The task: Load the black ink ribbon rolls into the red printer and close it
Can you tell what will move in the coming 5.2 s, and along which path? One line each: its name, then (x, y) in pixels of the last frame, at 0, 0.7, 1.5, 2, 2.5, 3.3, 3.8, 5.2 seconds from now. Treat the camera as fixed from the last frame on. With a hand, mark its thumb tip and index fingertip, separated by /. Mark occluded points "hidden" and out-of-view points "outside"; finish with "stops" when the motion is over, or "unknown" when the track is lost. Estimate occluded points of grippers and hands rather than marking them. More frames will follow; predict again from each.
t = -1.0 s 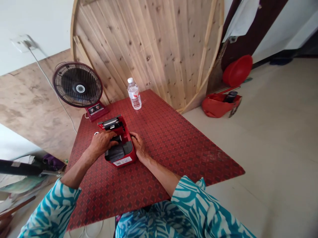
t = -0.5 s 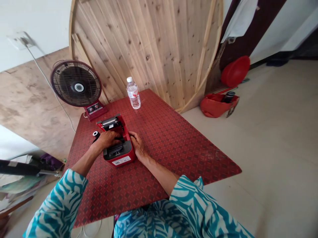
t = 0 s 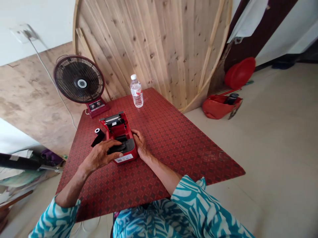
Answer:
left hand: (121, 152)/(122, 145) (120, 152)/(122, 151) (119, 158)/(123, 154) (120, 159)/(123, 155) (105, 140)/(104, 134) (105, 144)/(106, 138) (108, 147)/(108, 137) (110, 148)/(111, 137)
right hand: (134, 135)/(130, 131) (134, 135)/(130, 131) (129, 118)/(125, 118) (129, 122)/(125, 126) (130, 131)/(128, 127) (134, 132)/(130, 130) (130, 136)/(128, 127) (134, 132)/(131, 128)

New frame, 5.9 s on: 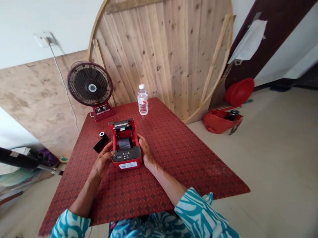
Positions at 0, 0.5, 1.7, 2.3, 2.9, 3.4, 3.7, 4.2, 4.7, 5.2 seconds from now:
black ribbon roll with white core: (124, 142) (127, 141) (129, 140) (99, 142) (89, 145) (88, 140) (93, 141) stops
black ribbon roll with white core: (104, 137) (104, 137) (104, 137) (104, 137) (104, 137) (104, 137) (104, 137) (104, 137) (105, 136) (117, 142)
left hand: (114, 152)/(115, 142) (129, 145)/(131, 137) (126, 142)/(130, 138) (102, 143)/(97, 138) (91, 143)/(90, 139) (90, 139)/(87, 135) (95, 140)/(93, 136) (99, 138)/(102, 132) (104, 137)/(104, 134) (117, 144)/(116, 134)

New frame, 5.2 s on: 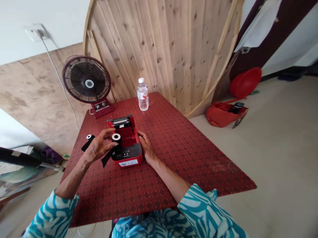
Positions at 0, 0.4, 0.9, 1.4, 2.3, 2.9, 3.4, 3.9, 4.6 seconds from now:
black ribbon roll with white core: (116, 140) (126, 139) stops
left hand: (115, 143)/(115, 132) (126, 142)/(129, 137) (128, 141)/(130, 139) (123, 148)/(125, 147) (126, 161)/(129, 159) (125, 163)/(129, 160) (126, 164)/(129, 160) (114, 156)/(115, 147) (112, 148)/(113, 139)
right hand: (139, 136)/(136, 132) (139, 136)/(135, 131) (139, 136)/(135, 131) (139, 136)/(135, 132) (139, 136)/(136, 132) (137, 129)/(135, 125) (135, 131)/(130, 134) (135, 137)/(133, 129) (140, 137)/(137, 131)

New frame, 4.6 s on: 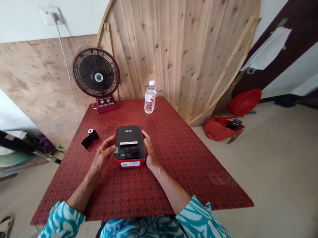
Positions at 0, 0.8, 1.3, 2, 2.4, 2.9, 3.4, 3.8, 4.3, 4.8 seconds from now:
black ribbon roll with white core: (129, 141) (129, 141) (129, 141) (129, 141) (129, 141) (129, 141) (129, 141) (129, 141) (133, 137) (95, 129)
left hand: (117, 145)/(117, 136) (117, 148)/(116, 137) (117, 148)/(117, 137) (115, 148)/(118, 139) (117, 148)/(119, 139) (118, 148)/(119, 139) (117, 145)/(119, 142) (129, 142)/(132, 140) (129, 140)/(133, 135) (94, 130)/(91, 121)

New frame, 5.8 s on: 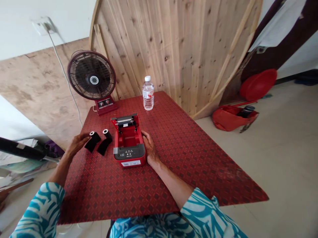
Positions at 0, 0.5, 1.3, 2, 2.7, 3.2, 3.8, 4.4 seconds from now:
black ribbon roll with white core: (95, 137) (95, 137) (131, 138) stops
left hand: (92, 136)/(90, 134) (97, 137)/(93, 133) (129, 140)/(132, 134) (128, 142)/(133, 139) (125, 158)/(126, 142) (122, 154)/(124, 143) (126, 157)/(128, 148) (112, 145)/(109, 132)

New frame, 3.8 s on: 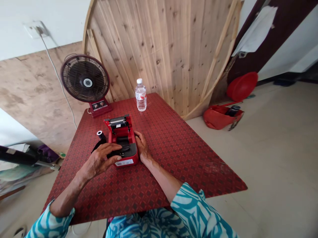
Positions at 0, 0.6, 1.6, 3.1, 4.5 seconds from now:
left hand: (119, 156)/(121, 148) (106, 146)/(103, 133) (112, 161)/(113, 149) (124, 152)/(125, 147) (123, 163)/(125, 158)
right hand: (136, 137)/(133, 132) (136, 136)/(133, 132) (136, 137)/(133, 132) (136, 136)/(133, 131) (131, 122)/(126, 126)

